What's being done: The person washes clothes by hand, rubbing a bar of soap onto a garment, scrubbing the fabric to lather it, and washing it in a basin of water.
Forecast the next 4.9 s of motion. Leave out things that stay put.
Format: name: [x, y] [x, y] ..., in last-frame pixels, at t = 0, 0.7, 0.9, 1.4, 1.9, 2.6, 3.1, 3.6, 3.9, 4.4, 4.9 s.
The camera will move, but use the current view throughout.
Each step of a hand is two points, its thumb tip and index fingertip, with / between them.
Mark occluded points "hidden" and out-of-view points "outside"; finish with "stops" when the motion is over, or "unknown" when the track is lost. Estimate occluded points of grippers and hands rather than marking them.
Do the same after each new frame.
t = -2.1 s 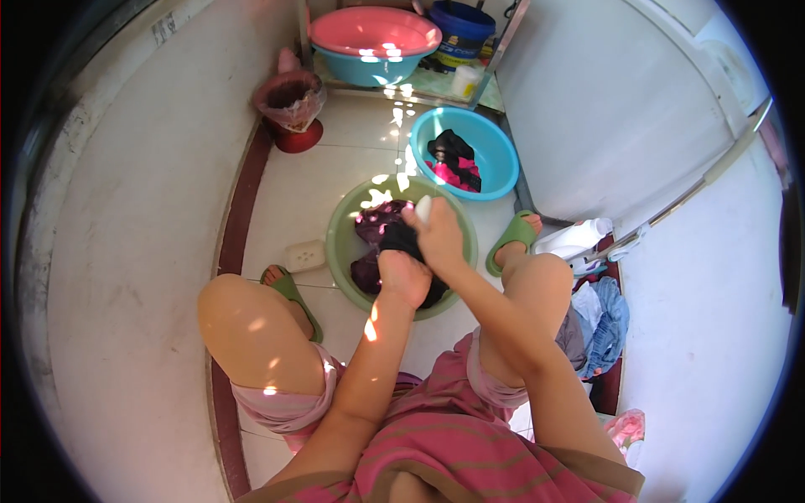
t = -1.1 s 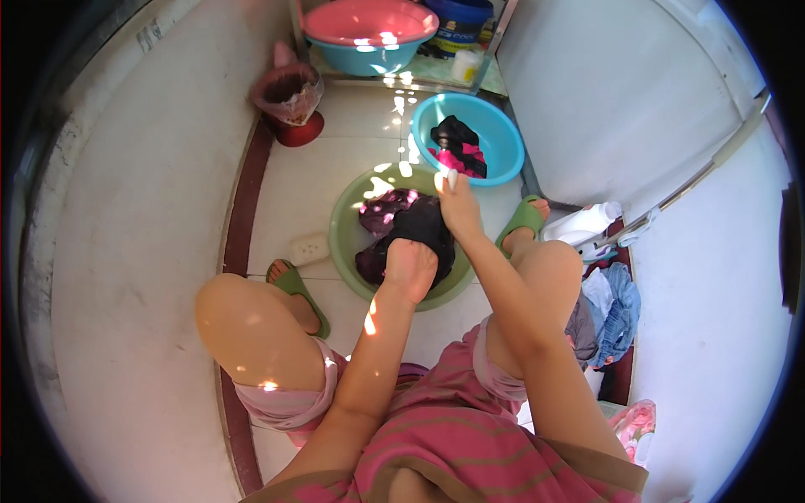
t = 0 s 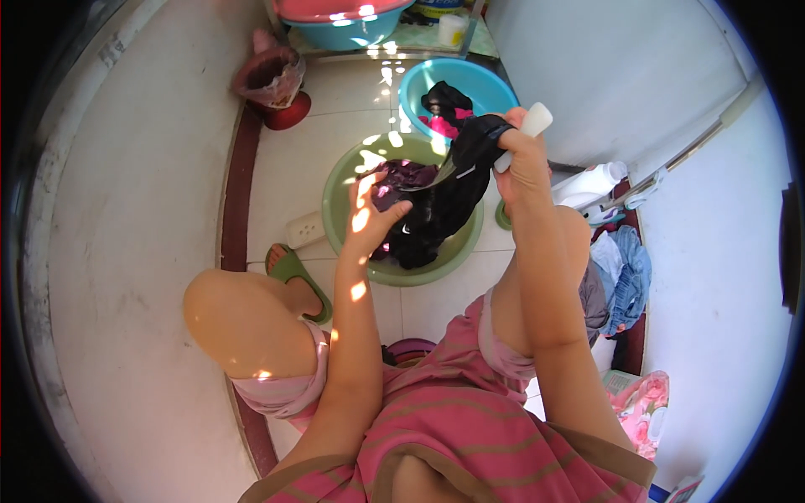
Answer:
black garment: [447, 195] [374, 205] [393, 201] [409, 218] [405, 189] [380, 208] [424, 210] [403, 196] [417, 181] [386, 198] [414, 194]
white bar of soap: [526, 132] [410, 145] [410, 159] [410, 179] [409, 199] hidden hidden hidden [391, 202] [399, 176] [411, 172]
left hand: [407, 206]/[382, 171] [315, 192]/[342, 168] [363, 188]/[379, 166] [399, 191]/[415, 176] [368, 226]/[388, 215] [383, 207]/[403, 188] [402, 195]/[425, 176] [366, 215]/[393, 204] [371, 193]/[412, 177] [377, 192]/[415, 171] [383, 202]/[406, 186]
right hand: [492, 135]/[504, 120] [400, 170]/[412, 135] [396, 163]/[408, 146] [406, 157]/[412, 167] [375, 191]/[384, 195] [396, 183]/[402, 191] [430, 166]/[431, 176] [381, 194]/[389, 204] [404, 183]/[417, 185] [403, 174]/[412, 165] [375, 203]/[379, 202]

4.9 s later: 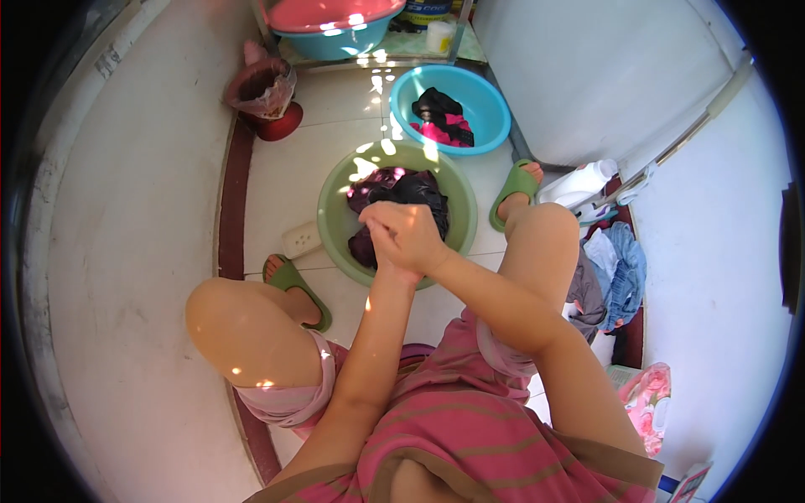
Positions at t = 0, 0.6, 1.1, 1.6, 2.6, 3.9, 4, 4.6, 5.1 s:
black garment: [415, 197] [408, 215] [424, 188] [377, 224] [408, 225] [399, 196] [429, 257] [416, 233] [409, 247]
white bar of soap: [411, 176] [427, 170] [492, 165] hidden hidden [411, 209] [457, 201] [433, 217] [413, 230]
left hand: [384, 206]/[406, 190] [363, 189]/[390, 176] [430, 215]/[409, 187] [328, 198]/[345, 185] [395, 205]/[415, 187] [400, 212]/[421, 200] [400, 212]/[422, 196] [393, 203]/[420, 188] [377, 203]/[400, 183]
right hand: [377, 207]/[381, 206] [397, 185]/[414, 149] [455, 153]/[456, 147] [409, 226]/[416, 217] [409, 179]/[414, 190] [390, 213]/[404, 220] [399, 199]/[415, 209] [424, 163]/[430, 170] [399, 184]/[399, 175]

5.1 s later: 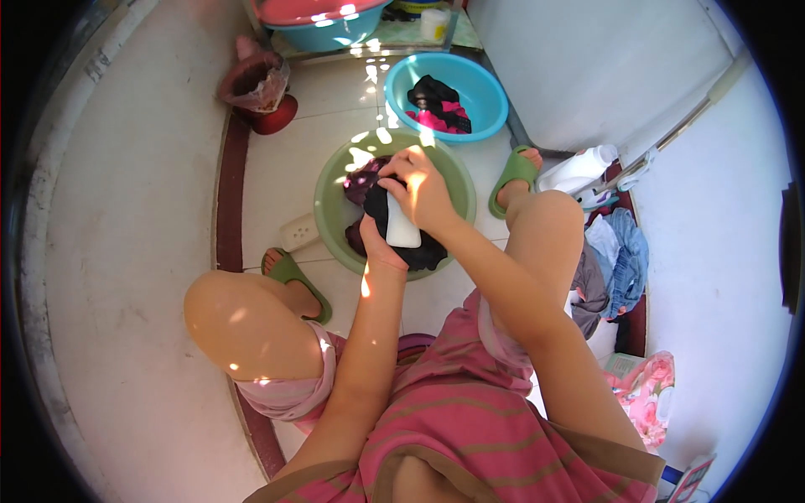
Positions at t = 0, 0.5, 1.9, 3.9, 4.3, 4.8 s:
black garment: [400, 239] [410, 197] [373, 186] [410, 249] [398, 266] [402, 240]
white bar of soap: [402, 221] [440, 146] [410, 205] hidden [360, 216] [294, 232]
left hand: [367, 196]/[389, 175] [381, 185]/[400, 162] [331, 188]/[349, 154] [425, 215]/[426, 209] [428, 222]/[424, 216] [412, 239]/[407, 235]
right hand: [387, 176]/[387, 167] [415, 159]/[433, 135] [404, 211]/[406, 197] [419, 179]/[423, 190] [357, 181]/[356, 181] [298, 226]/[299, 218]

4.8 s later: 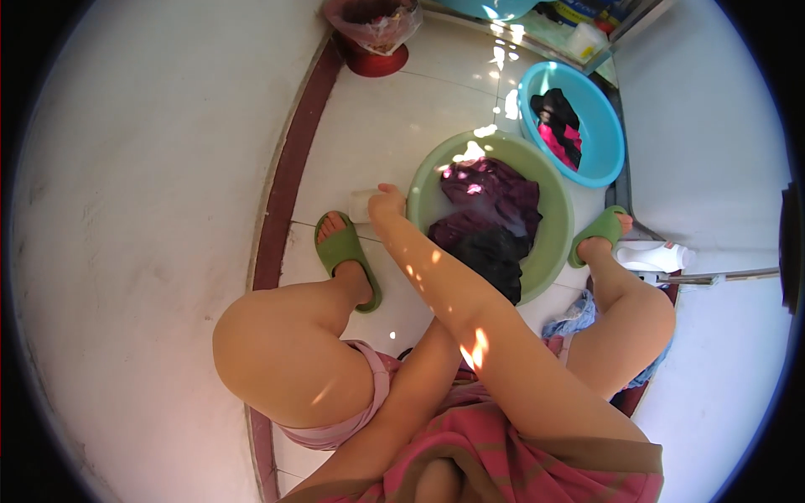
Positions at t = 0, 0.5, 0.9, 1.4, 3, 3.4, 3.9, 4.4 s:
black garment: [488, 262] [489, 282] [510, 267] [537, 256] [506, 256] [501, 256] [502, 237] [501, 259]
left hand: [499, 266]/[494, 258] [512, 252]/[505, 246] [506, 263]/[500, 256] [525, 227]/[526, 217] [495, 221]/[509, 223] [490, 221]/[506, 226] [492, 214]/[508, 213] [487, 218]/[505, 220]
right hand: [374, 197]/[378, 186] [487, 287]/[486, 281] [542, 267]/[541, 258] [581, 227]/[584, 212] [523, 209]/[521, 216] [525, 204]/[519, 213] [524, 188]/[535, 194] [529, 213]/[530, 221]

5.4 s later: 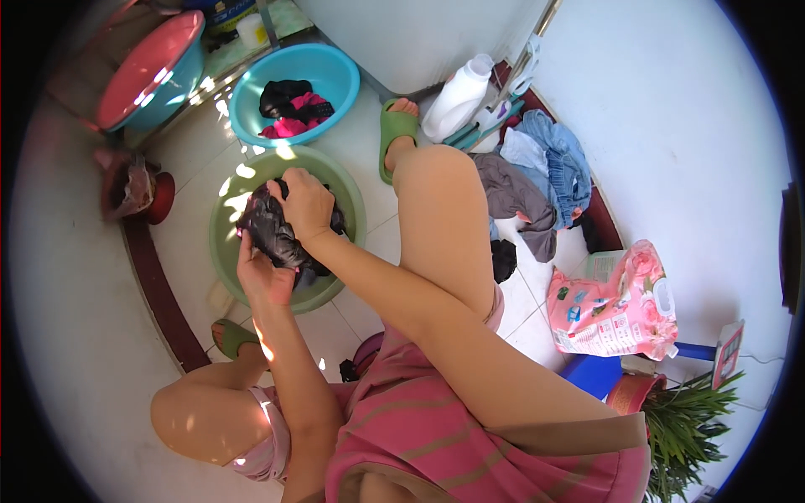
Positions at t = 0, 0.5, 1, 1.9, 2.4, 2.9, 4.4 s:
black garment: [279, 230] [308, 252] [301, 246] [288, 258] [277, 247] [289, 246] [317, 230]
left hand: [245, 235]/[266, 217] [294, 243]/[296, 239] [282, 232]/[291, 225] [254, 255]/[273, 241] [261, 244]/[273, 230] [264, 240]/[276, 226] [300, 234]/[312, 214]
right hand: [271, 184]/[287, 187] [281, 228]/[292, 233] [274, 222]/[291, 228] [283, 295]/[284, 273] [265, 251]/[282, 246] [272, 257]/[283, 247] [284, 200]/[299, 196]

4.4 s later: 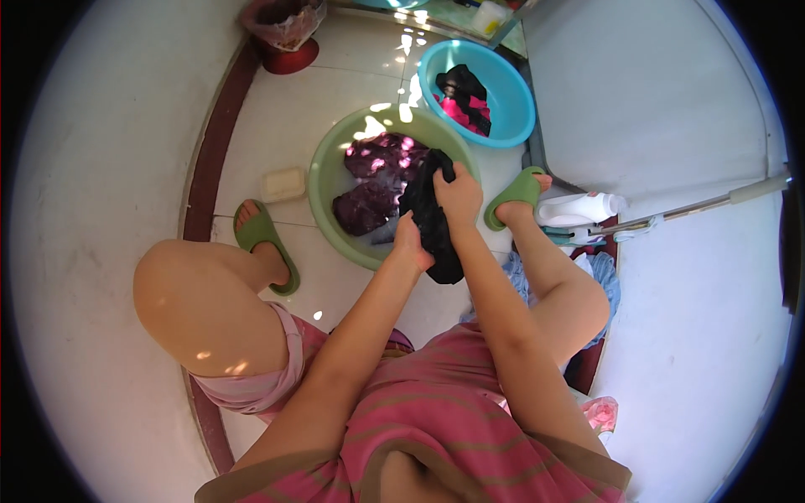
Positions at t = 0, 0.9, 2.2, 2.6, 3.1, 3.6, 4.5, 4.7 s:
black garment: [431, 216] [377, 201] [432, 219] [430, 222] [414, 198] [405, 205] [414, 219] [424, 220]
left hand: [411, 206]/[434, 200] [382, 192]/[400, 189] [371, 205]/[390, 201] [408, 191]/[428, 193] [387, 173]/[404, 168] [379, 191]/[396, 193] [393, 184]/[425, 194] [408, 202]/[429, 195]
right hand: [433, 172]/[445, 180] [390, 218]/[401, 216] [388, 191]/[405, 191] [427, 205]/[438, 198] [410, 219]/[424, 196] [393, 214]/[405, 215] [371, 263]/[384, 252] [417, 187]/[432, 198]

